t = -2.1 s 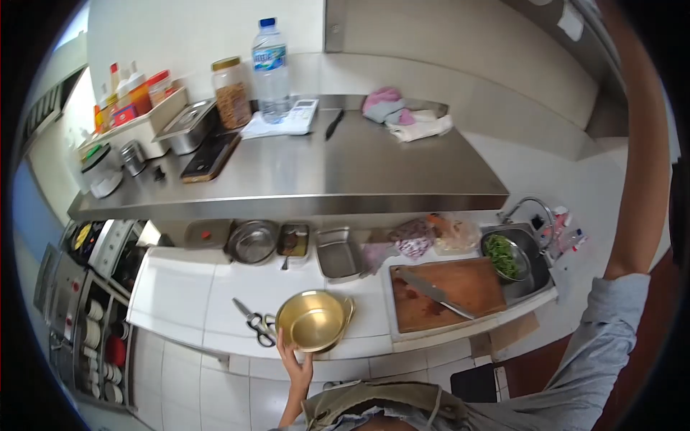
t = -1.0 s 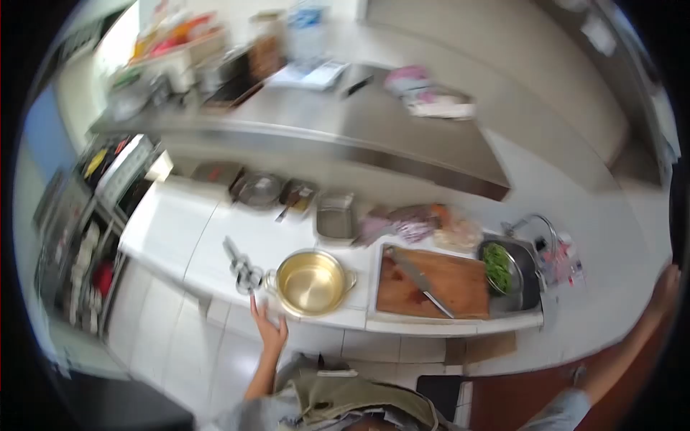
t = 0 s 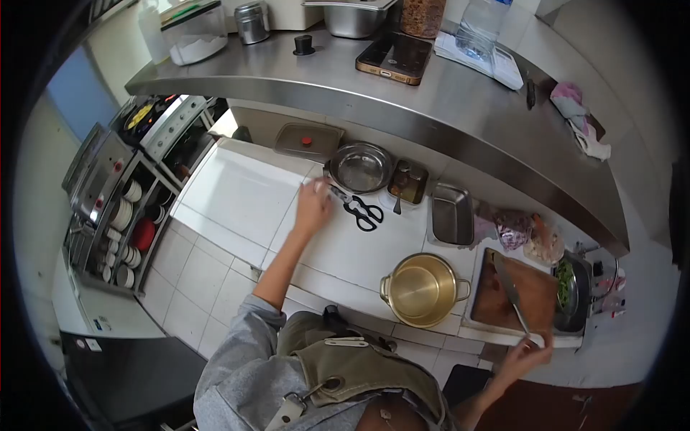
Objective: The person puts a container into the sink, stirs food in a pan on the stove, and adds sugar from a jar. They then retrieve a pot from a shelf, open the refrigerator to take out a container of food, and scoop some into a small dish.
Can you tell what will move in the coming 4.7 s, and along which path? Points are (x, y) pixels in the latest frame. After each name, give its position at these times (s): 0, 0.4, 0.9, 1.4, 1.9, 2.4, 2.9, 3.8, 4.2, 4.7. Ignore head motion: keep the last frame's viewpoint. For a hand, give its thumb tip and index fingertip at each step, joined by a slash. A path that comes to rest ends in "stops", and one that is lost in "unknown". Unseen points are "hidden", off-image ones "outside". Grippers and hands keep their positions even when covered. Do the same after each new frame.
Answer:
black-handled kitchen scissors: (357, 208) (378, 212) stops
translucent lid with red valve: (308, 140) (308, 140) (310, 145) (315, 153) (306, 171) (360, 262) (373, 267) (455, 201) (458, 219) (456, 211)
left hand: (329, 199)/(332, 179) (294, 162)/(302, 153) (287, 155)/(289, 151) (298, 173)/(305, 163) (281, 178)/(279, 170) (341, 252)/(343, 248) (346, 269)/(352, 252) (427, 206)/(437, 207) (433, 204)/(438, 204) (450, 247)/(474, 239)
right hand: (530, 338)/(550, 333) (450, 344)/(473, 338) (450, 322)/(464, 317) (441, 321)/(445, 321) (438, 314)/(435, 317) (441, 321)/(436, 322) (436, 317)/(432, 319) (427, 317)/(423, 316) (425, 319)/(420, 320) (430, 314)/(426, 313)

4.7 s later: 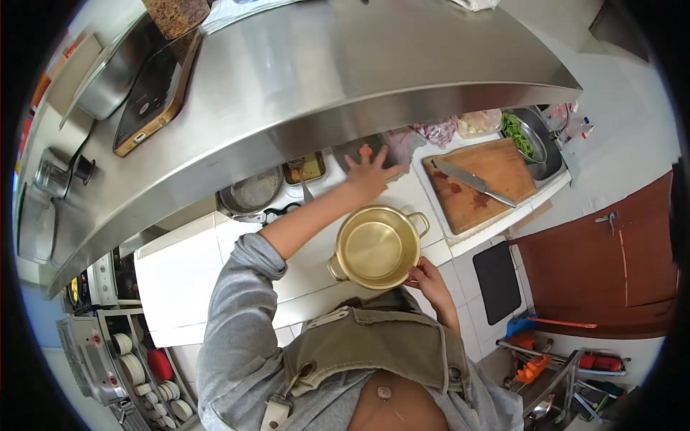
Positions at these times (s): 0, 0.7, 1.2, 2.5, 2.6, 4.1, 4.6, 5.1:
gold two-handled pot: (377, 247) (360, 232) (361, 232) (382, 241) (382, 242) (379, 232) stops
left hand: (384, 189)/(403, 166) (305, 183)/(298, 159) (316, 298)/(315, 286) (363, 282)/(345, 266) (357, 280)/(343, 264) (252, 302)/(249, 297) unknown
right hand: (411, 265)/(407, 266) (401, 254)/(393, 248) (440, 294)/(431, 292) (484, 192)/(491, 178) (476, 197)/(482, 179) unknown

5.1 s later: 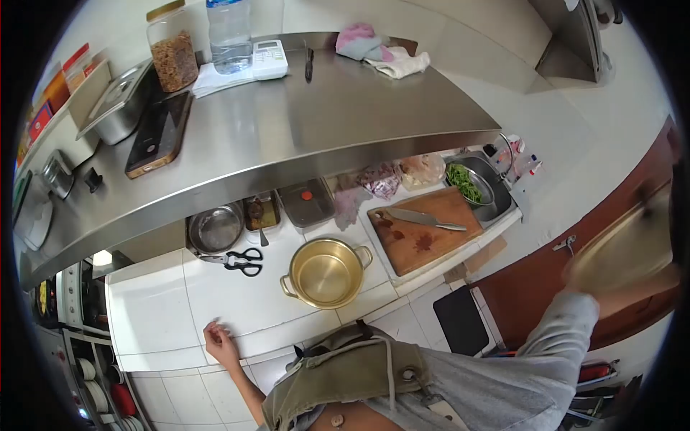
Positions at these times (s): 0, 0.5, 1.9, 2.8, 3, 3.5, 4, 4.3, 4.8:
gold pot lid: (443, 157) (414, 236) hidden hidden hidden hidden hidden hidden hidden

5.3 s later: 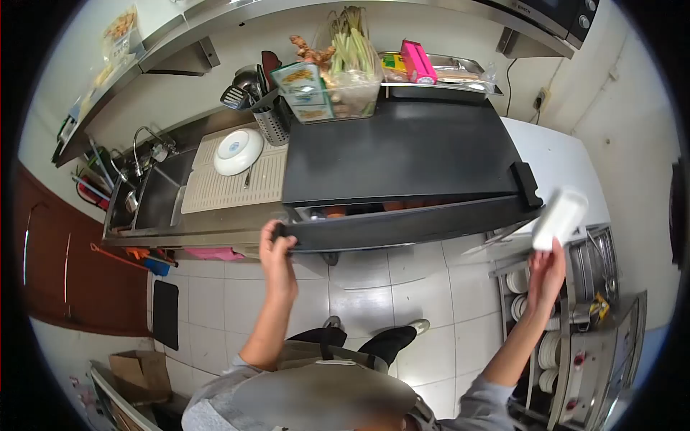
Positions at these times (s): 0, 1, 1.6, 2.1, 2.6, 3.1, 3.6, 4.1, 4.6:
small white rectangular dish: (560, 219) (353, 163) stops
black refrigerator door: (404, 228) (421, 331) (499, 332) (508, 318) (505, 316) (509, 314) (500, 302) (477, 313) (477, 313)
left hand: (291, 240)/(281, 223) (340, 430)/(370, 429) (354, 279)/(360, 280) (400, 225)/(402, 233) (398, 225)/(390, 233) (366, 251)/(355, 249) (374, 257)/(373, 257) (393, 231)/(391, 232) (393, 222)/(398, 223)
right hand: (555, 244)/(547, 239) (368, 189)/(362, 207) (522, 423)/(535, 418) (557, 416)/(562, 415) (576, 407)/(579, 406) (578, 413)/(577, 412) (568, 410)/(573, 413) (415, 341)/(419, 339) (404, 241)/(404, 244)

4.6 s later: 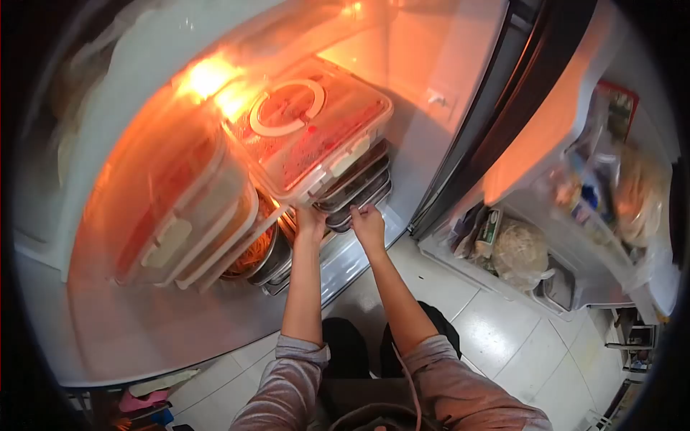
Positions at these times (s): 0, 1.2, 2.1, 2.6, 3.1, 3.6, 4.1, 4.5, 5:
steel tray of kimchi: (356, 203) (419, 343) hidden (79, 388) hidden hidden hidden hidden hidden
clear plastic tray lid: (356, 198) (420, 342) hidden hidden hidden hidden hidden hidden hidden
metal spoon: (52, 294) (52, 294) (52, 294) (52, 294) (52, 294) (52, 294) (51, 279) (37, 278) hidden
left hand: (304, 188)/(315, 183) (323, 228)/(333, 229) unknown
right hand: (353, 206)/(357, 210) (481, 378)/(481, 370) unknown

